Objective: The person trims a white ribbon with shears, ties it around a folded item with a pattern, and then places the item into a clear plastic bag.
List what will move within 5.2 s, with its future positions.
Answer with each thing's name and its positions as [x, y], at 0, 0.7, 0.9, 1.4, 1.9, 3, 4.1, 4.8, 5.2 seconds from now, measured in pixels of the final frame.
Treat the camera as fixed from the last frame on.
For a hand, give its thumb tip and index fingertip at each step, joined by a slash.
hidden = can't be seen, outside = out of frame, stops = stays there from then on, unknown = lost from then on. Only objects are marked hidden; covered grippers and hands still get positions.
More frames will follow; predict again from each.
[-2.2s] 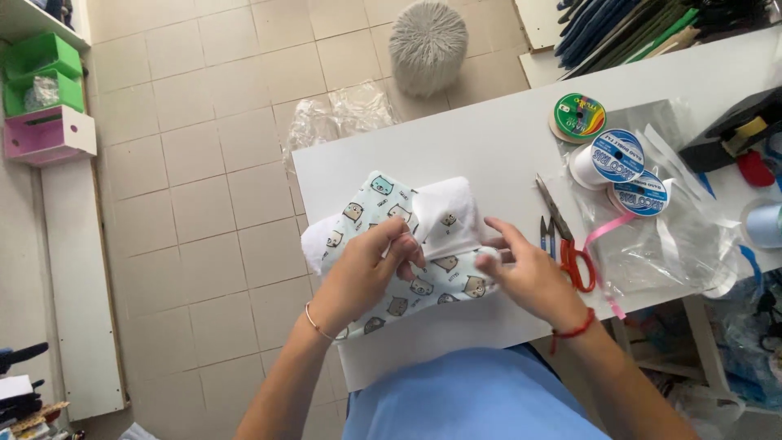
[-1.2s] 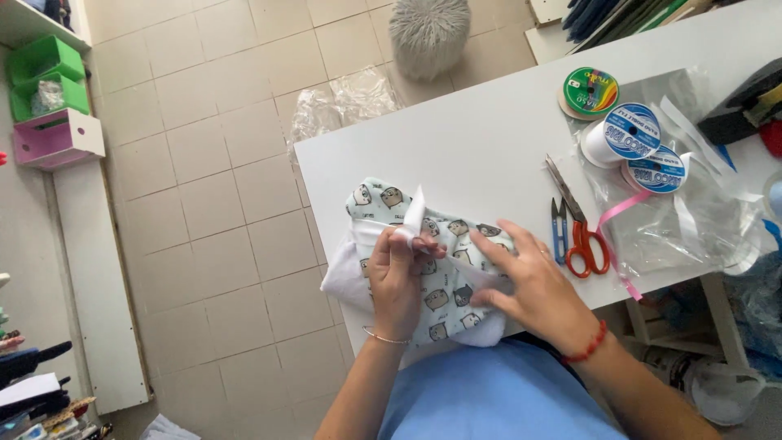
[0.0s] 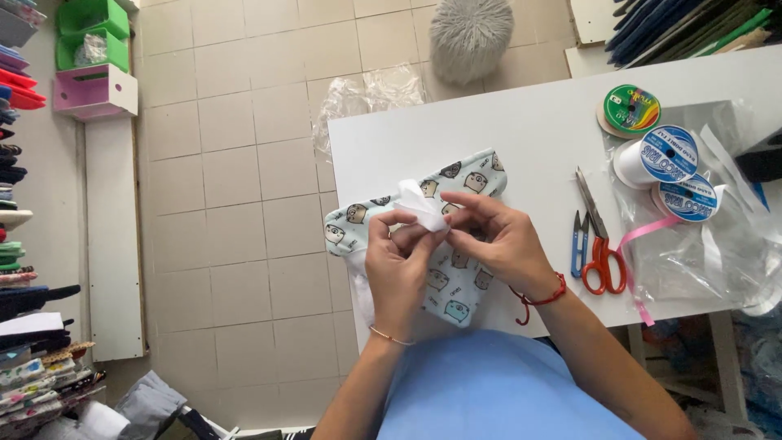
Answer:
folded white towel with bear-print hood: [422, 238] [447, 242] stops
white satin ribbon: [423, 213] [446, 217] [441, 218] [427, 215] [447, 222] [449, 223] [441, 239] [461, 230] [458, 247]
left hand: [447, 232]/[415, 217] [416, 240]/[419, 237] [442, 248]/[427, 233] [423, 221]/[393, 193] [437, 223]/[408, 190] [442, 225]/[410, 193] [456, 264]/[443, 246] [458, 238]/[442, 237] [463, 267]/[444, 258]
right hand: [446, 238]/[442, 197] [453, 216]/[462, 204] [447, 216]/[463, 213] [452, 207]/[444, 200] [455, 199]/[456, 192] [466, 179]/[461, 174] [447, 244]/[451, 247] [493, 197]/[482, 219] [474, 267]/[469, 264]

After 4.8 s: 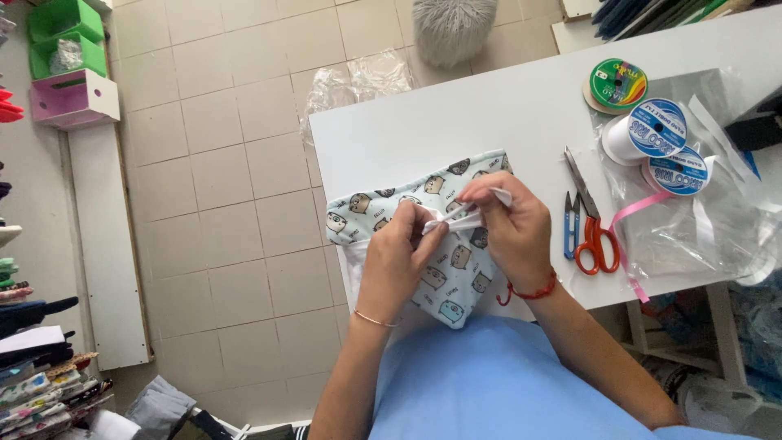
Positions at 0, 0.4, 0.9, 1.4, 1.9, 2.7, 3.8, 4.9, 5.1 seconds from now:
folded white towel with bear-print hood: [428, 235] [428, 235] [428, 235] [428, 235] [442, 236] [380, 242] [382, 231] stops
white satin ribbon: [447, 221] [445, 239] [444, 235] [445, 233] [441, 230] [441, 230] [381, 247] stops
left hand: [445, 229]/[430, 229] [453, 257]/[434, 250] [431, 226]/[425, 246] [436, 238]/[435, 242] [401, 224]/[383, 195] [439, 355]/[446, 337] [368, 225]/[365, 214] [371, 252]/[363, 248] [369, 251]/[364, 254]
right hand: [477, 185]/[467, 208] [461, 258]/[457, 255] [454, 220]/[434, 205] [447, 219]/[443, 228] [517, 206]/[520, 214] [440, 207]/[425, 186] [404, 252]/[406, 248] [401, 269]/[391, 230] [403, 257]/[398, 226]

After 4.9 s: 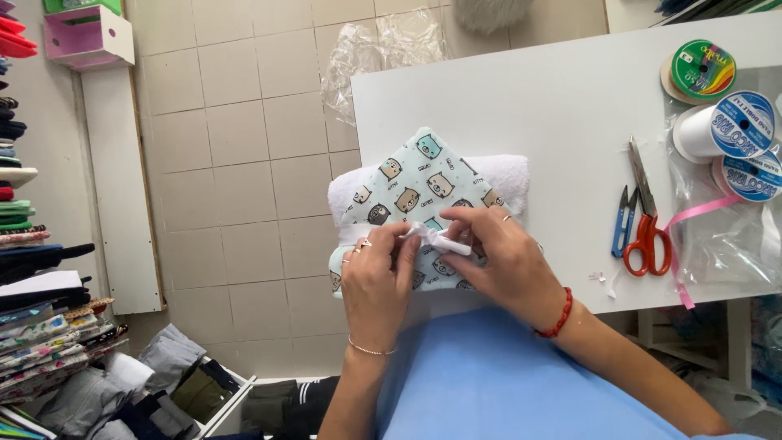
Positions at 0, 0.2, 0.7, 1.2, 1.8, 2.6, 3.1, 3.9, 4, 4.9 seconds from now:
white satin ribbon: [433, 237] [433, 235] [424, 228] [421, 225] [430, 237] [426, 233] [434, 226] [437, 225] [436, 231] [423, 226]
left hand: [419, 238]/[409, 232] [416, 236]/[409, 238] [408, 245]/[406, 258] [410, 238]/[390, 235] [426, 251]/[420, 258] [420, 254]/[402, 257] [438, 248]/[435, 248] [425, 219]/[412, 237] [418, 227]/[409, 252] [424, 242]/[402, 232]
right hand: [447, 258]/[444, 216] [451, 245]/[451, 212] [450, 215]/[446, 176] [452, 235]/[433, 213] [447, 250]/[446, 247] [459, 232]/[453, 219] [453, 221]/[450, 222] [451, 207]/[438, 199] [448, 207]/[437, 201] [437, 244]/[443, 228]

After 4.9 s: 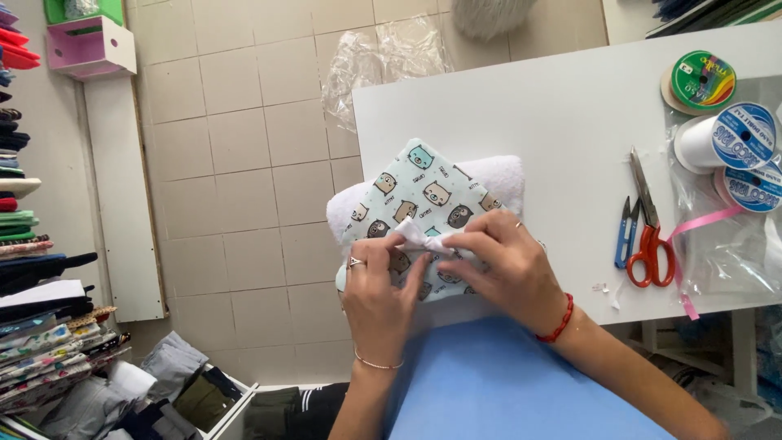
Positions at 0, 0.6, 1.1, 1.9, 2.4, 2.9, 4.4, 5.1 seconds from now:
white satin ribbon: [425, 241] [431, 245] [429, 244] [444, 239] [443, 248] [434, 249] [442, 247] [443, 248]
left hand: [426, 255]/[404, 245] [427, 264]/[416, 267] [411, 255]/[393, 249] [439, 232]/[429, 241] [438, 241]/[432, 240] [415, 246]/[413, 236] [435, 238]/[432, 241] [443, 244]/[432, 246]
right hand: [440, 259]/[445, 243] [453, 259]/[451, 257] [453, 258]/[449, 254] [449, 265]/[454, 275] [450, 276]/[458, 277] [453, 251]/[447, 237] [450, 242]/[451, 229] [450, 242]/[454, 229]

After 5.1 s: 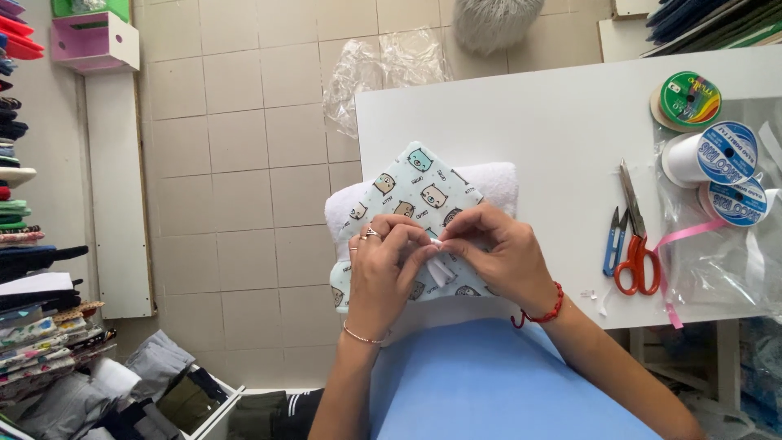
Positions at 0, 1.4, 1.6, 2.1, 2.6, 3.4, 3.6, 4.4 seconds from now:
white satin ribbon: [436, 251] [431, 249] [430, 245] [415, 239] [425, 250] [421, 243] stops
left hand: [437, 246]/[425, 249] [425, 234]/[419, 242] [426, 233]/[417, 242] [394, 223]/[393, 228] [411, 245]/[405, 249] [391, 251]/[390, 264] [429, 273]/[393, 244] [436, 258]/[431, 268]
right hand: [443, 246]/[447, 233] [433, 249]/[440, 233] [432, 243]/[434, 231] [433, 236]/[433, 228] [440, 234]/[439, 238] [435, 218]/[441, 222] [446, 218]/[444, 221] [428, 228]/[433, 229]

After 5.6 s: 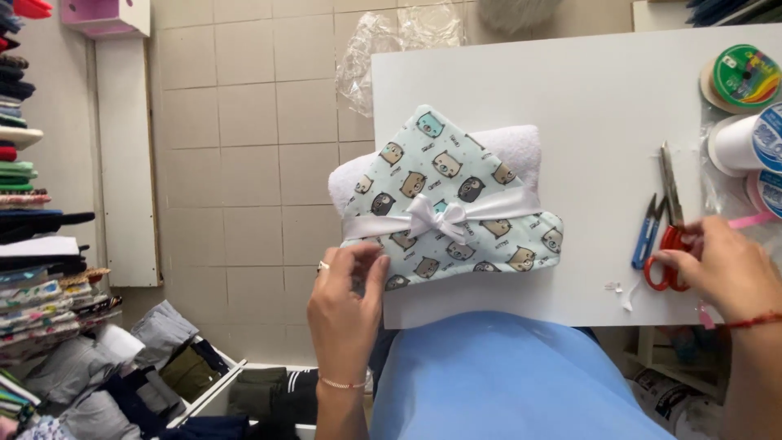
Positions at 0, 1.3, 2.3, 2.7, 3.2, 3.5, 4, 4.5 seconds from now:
white satin ribbon: [435, 220] [427, 221] [432, 217] [432, 217] [429, 220] [436, 218] [452, 216] [452, 216]
orange-handled shears: [673, 225] [570, 311] [413, 288] [413, 280] [437, 342] [477, 349] [454, 308] [455, 312]
left hand: [389, 262]/[381, 255] [405, 224]/[396, 216] [394, 233]/[389, 227] [394, 233]/[389, 230] [311, 206]/[304, 188] [417, 228]/[424, 240] [439, 218]/[447, 239] [442, 224]/[446, 241]
right hand: [657, 253]/[687, 229] [552, 358]/[553, 337] [395, 334]/[393, 307] [405, 323]/[390, 293] [448, 400]/[415, 356] [477, 403]/[450, 365] [419, 344]/[429, 320] [425, 345]/[428, 319]

